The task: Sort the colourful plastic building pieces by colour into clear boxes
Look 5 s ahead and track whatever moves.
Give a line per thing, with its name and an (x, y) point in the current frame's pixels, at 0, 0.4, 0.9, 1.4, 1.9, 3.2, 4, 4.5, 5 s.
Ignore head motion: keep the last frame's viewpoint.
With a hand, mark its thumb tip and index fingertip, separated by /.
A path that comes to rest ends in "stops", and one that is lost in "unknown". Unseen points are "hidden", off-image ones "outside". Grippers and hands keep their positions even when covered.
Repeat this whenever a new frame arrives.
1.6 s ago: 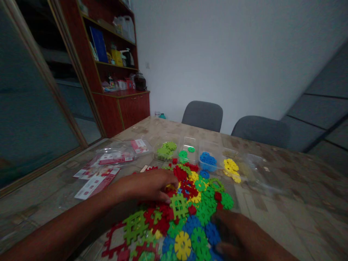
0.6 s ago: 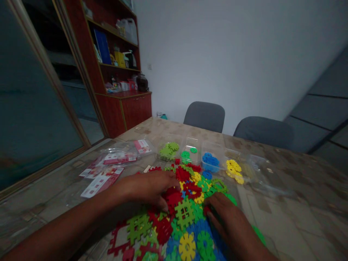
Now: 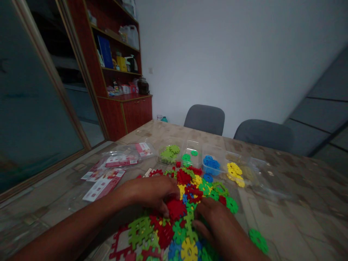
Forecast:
stack of red grid pieces: (176, 209) (178, 207) (177, 197) (179, 199) (182, 203) (189, 201) (184, 202) (182, 197) (182, 199)
left hand: (165, 218)/(175, 207) (170, 219)/(175, 211) (180, 190)/(180, 193) (189, 185)/(186, 189) (182, 178)/(180, 180) (155, 217)/(157, 213) (177, 186)/(178, 184) (174, 181)/(175, 183) (171, 173)/(173, 173)
right hand: (198, 221)/(196, 222) (194, 205)/(193, 202) (205, 194)/(210, 207) (209, 194)/(205, 193) (203, 191)/(201, 185) (195, 214)/(191, 186) (190, 218)/(186, 187) (184, 214)/(178, 192) (182, 223)/(177, 192)

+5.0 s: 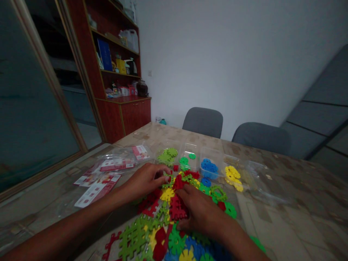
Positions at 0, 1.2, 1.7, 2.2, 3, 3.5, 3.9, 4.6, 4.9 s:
stack of red grid pieces: (178, 205) (264, 179) (260, 193) stops
left hand: (167, 178)/(170, 178) (168, 178)/(170, 180) (166, 176)/(169, 179) (162, 181)/(163, 184) (159, 198)/(161, 201) (173, 206)/(174, 209) (176, 206)/(179, 206) (169, 206)/(170, 205) (162, 189)/(165, 192)
right hand: (179, 232)/(174, 198) (265, 186)/(261, 181) (253, 177)/(252, 176) unknown

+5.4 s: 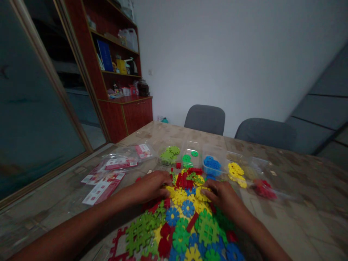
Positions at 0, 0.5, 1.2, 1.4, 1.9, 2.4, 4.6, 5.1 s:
bunch of yellow snowflake pieces: (201, 194) (199, 200) (194, 201) (193, 202) (192, 203) (190, 194) (236, 171) (236, 171)
handful of small red pieces: hidden hidden hidden hidden hidden hidden (231, 210) (215, 214)
right hand: (204, 191)/(205, 196) (206, 205)/(202, 203) (200, 212)/(193, 195) (198, 214)/(193, 196) (197, 213)/(193, 200) (192, 199)/(192, 194) unknown

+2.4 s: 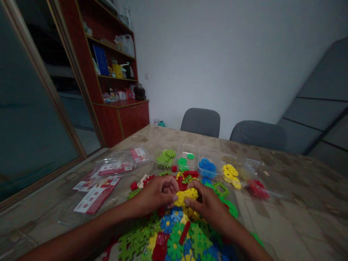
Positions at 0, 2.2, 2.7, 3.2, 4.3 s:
bunch of yellow snowflake pieces: (185, 196) (230, 172) stops
handful of small red pieces: hidden (228, 212) (212, 217) hidden (215, 200)

